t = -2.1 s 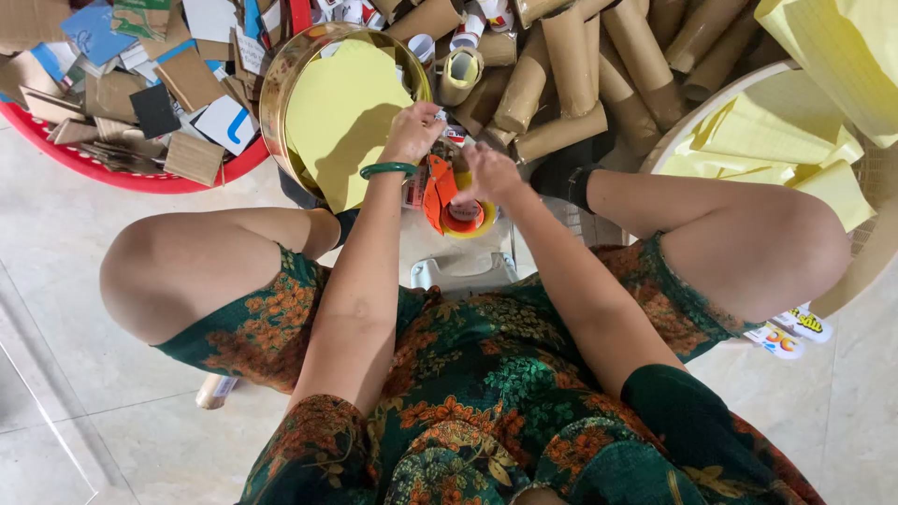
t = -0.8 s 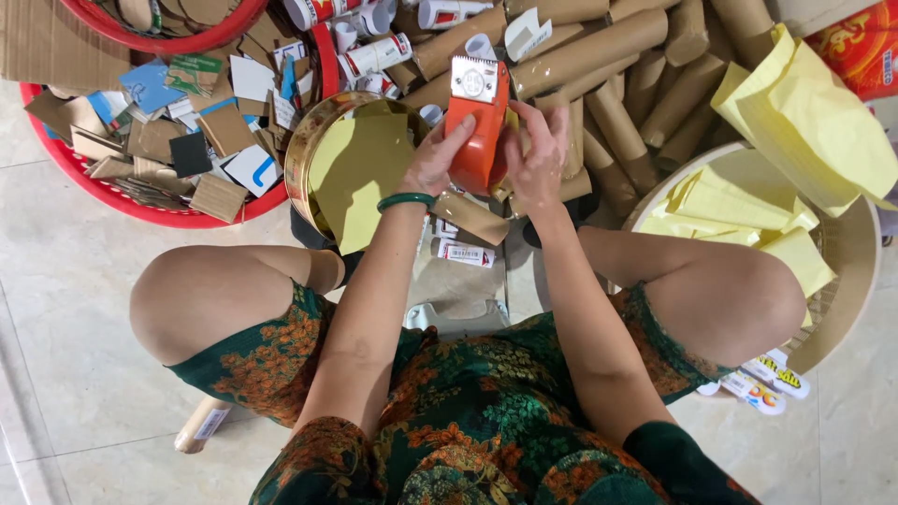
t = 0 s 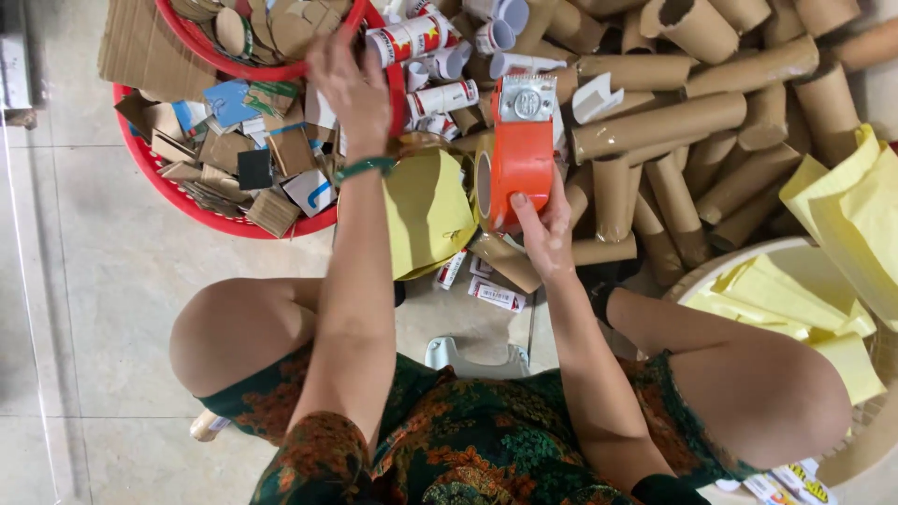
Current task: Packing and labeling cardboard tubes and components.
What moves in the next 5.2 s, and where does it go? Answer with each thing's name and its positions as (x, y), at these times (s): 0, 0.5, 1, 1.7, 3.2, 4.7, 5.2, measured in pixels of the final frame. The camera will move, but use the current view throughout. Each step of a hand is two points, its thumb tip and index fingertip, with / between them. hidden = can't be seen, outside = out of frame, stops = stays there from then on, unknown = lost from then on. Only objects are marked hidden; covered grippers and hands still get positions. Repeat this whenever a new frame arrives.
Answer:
orange tape dispenser: (519, 157) (608, 147) (637, 171) (606, 207) (590, 205) (559, 237) (548, 231)
left hand: (376, 51)/(359, 30) (305, 18)/outside outside/(333, 6) (504, 151)/(502, 151) (521, 181)/(525, 143) (498, 132)/(490, 137) (499, 152)/(498, 141)
right hand: (519, 194)/(536, 154) (603, 182)/(612, 153) (630, 200)/(644, 171) (598, 225)/(616, 200) (582, 226)/(604, 198) (558, 240)/(572, 223) (544, 236)/(562, 218)

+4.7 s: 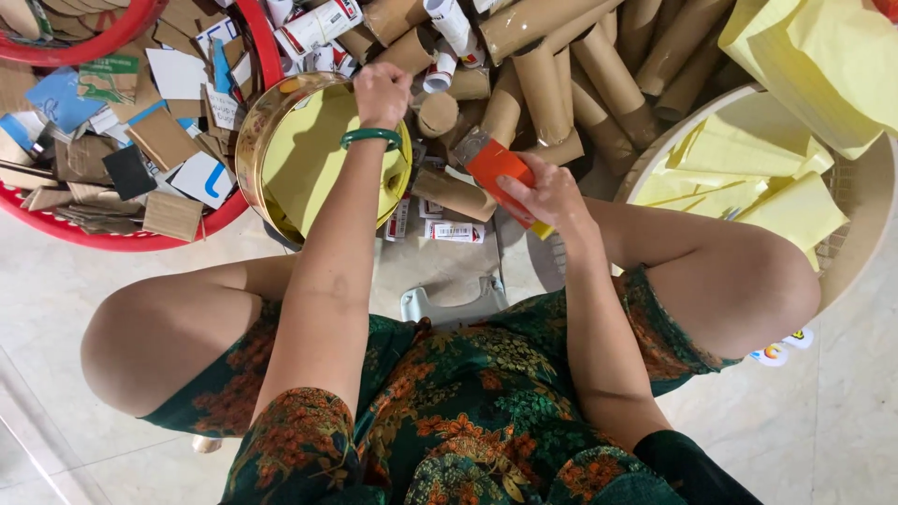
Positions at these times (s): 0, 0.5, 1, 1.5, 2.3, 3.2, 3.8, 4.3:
orange tape dispenser: (501, 177) (488, 173) (503, 172) (499, 175) (492, 179) (502, 161) (513, 148) (516, 116)
cardboard tube stuffed with yellow paper: (435, 122) (435, 122) hidden hidden hidden hidden hidden (431, 97)
left hand: (410, 73)/(404, 81) (420, 96)/(416, 83) (435, 118)/(454, 102) (437, 119)/(452, 101) (449, 121)/(438, 79) (439, 111)/(456, 89) (431, 107)/(447, 78) (453, 51)/(456, 63)
right hand: (500, 180)/(513, 156) (486, 180)/(502, 153) (502, 184)/(514, 154) (497, 182)/(510, 157) (485, 182)/(499, 161) (493, 169)/(511, 139) (512, 153)/(529, 127) (534, 144)/(535, 101)

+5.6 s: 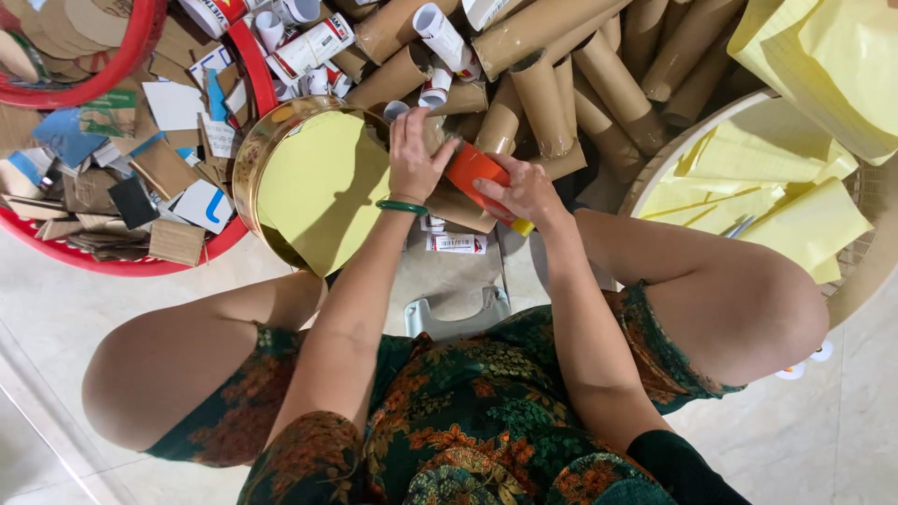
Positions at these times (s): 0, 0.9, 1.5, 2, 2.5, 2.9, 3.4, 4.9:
orange tape dispenser: (481, 180) (536, 123) (580, 101) (581, 108) (576, 108) (570, 109) (569, 110) (541, 106)
cardboard tube stuffed with yellow paper: (429, 135) (443, 95) (455, 150) (449, 178) (418, 117) (425, 126) (439, 140) (440, 157)
round cardboard disc: (428, 130) (374, 65) hidden hidden hidden hidden hidden hidden
left hand: (447, 131)/(426, 112) (396, 60)/(365, 40) (444, 147)/(461, 147) (434, 162)/(445, 170) (398, 99)/(415, 93) (409, 123)/(425, 112) (417, 126)/(436, 122) (139, 12)/(126, 14)
right hand: (477, 186)/(490, 157) (540, 136)/(553, 112) (594, 112)/(600, 91) (598, 112)/(598, 91) (592, 115)/(595, 93) (587, 116)/(591, 92) (586, 115)/(591, 91) (559, 118)/(561, 93)

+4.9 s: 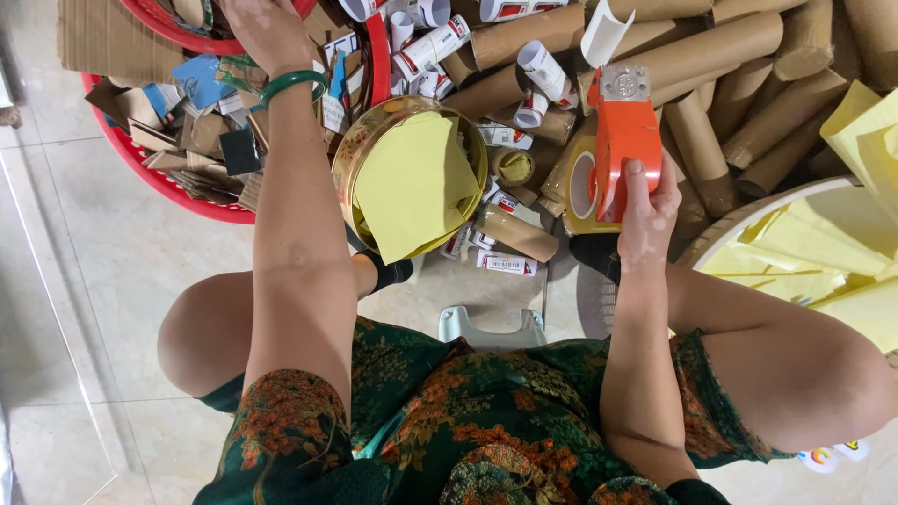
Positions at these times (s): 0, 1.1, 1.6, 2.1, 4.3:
orange tape dispenser: (619, 147) (610, 157) (609, 155) (607, 158) (706, 203)
left hand: outside outside (342, 15)/(332, 6) unknown
right hand: (635, 162)/(641, 140) (628, 167)/(633, 145) (626, 167)/(631, 148) (623, 168)/(625, 149) (733, 271)/(742, 236)

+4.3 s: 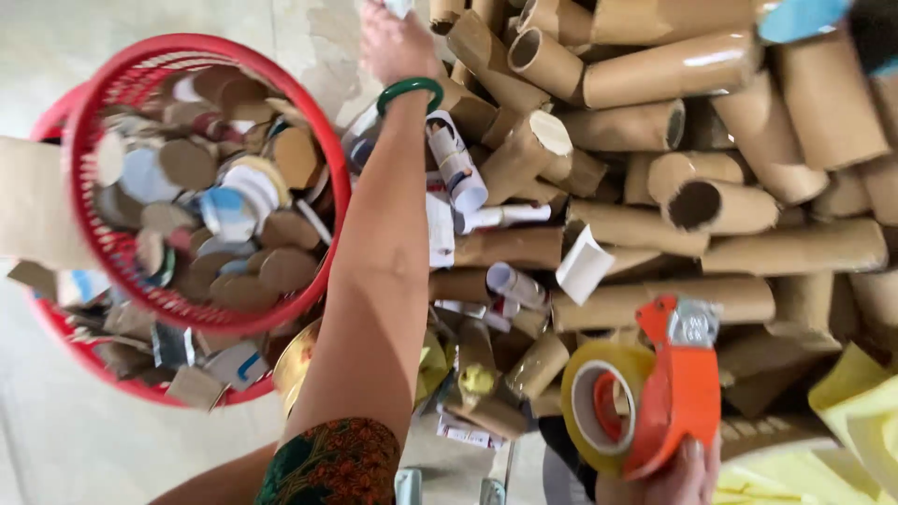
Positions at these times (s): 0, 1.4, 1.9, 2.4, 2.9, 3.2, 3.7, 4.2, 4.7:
orange tape dispenser: (659, 393) (610, 364) (606, 369) (596, 367) (577, 368) (565, 374) (557, 368) stops
round cardboard disc with printed letters: hidden hidden hidden hidden (482, 299) (480, 298) (476, 293) (471, 320) (481, 321)
left hand: (406, 22)/(380, 9) (325, 206)/(321, 193) (316, 185)/(312, 170) (365, 209)/(349, 205) (467, 291)/(466, 276) (464, 293)/(465, 279) (463, 305)/(462, 303) (470, 338)/(466, 297) (482, 338)/(476, 297)
right hand: (690, 476)/(696, 434) (633, 394)/(633, 362) (628, 396)/(625, 366) (616, 387)/(615, 358) (599, 391)/(605, 362) (578, 391)/(588, 362) (566, 388)/(579, 360) (559, 392)/(569, 363) (564, 392)/(573, 364)

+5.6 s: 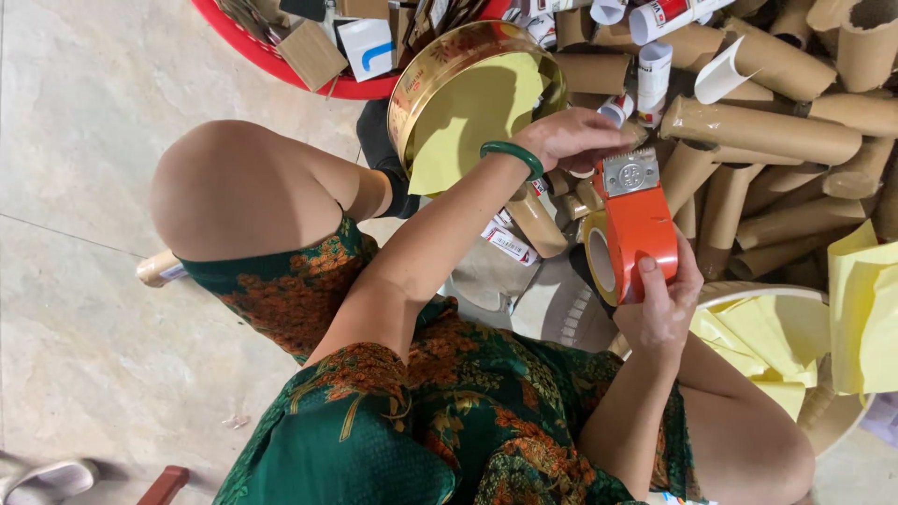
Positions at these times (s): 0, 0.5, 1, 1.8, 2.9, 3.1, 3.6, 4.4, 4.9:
orange tape dispenser: (634, 227) (625, 255) (586, 229) (580, 212) (638, 194) (654, 220) (632, 239) (592, 219) (642, 194)
cardboard tube stuffed with yellow paper: (578, 160) (578, 160) (578, 160) (575, 167) (584, 138) (584, 138) (584, 138) (588, 156) (620, 100)
round cardboard disc with printed letters: (579, 152) (571, 149) (571, 149) (582, 160) (587, 139) (588, 134) (588, 134) (591, 151) (626, 93)
left hand: (627, 137)/(623, 148) (571, 77)/(562, 78) (560, 116)/(553, 118) (576, 184)/(595, 139) (612, 123)/(608, 126) (583, 91)/(578, 97) (559, 81)/(551, 82) (599, 163)/(607, 129) (633, 113)/(642, 59)
right hand: (646, 257)/(657, 222) (640, 275)/(647, 249) (588, 232)/(607, 214) (568, 228)/(599, 205) (643, 224)/(664, 189) (660, 247)/(677, 212) (632, 252)/(648, 227) (587, 225)/(610, 207) (631, 222)/(666, 194)

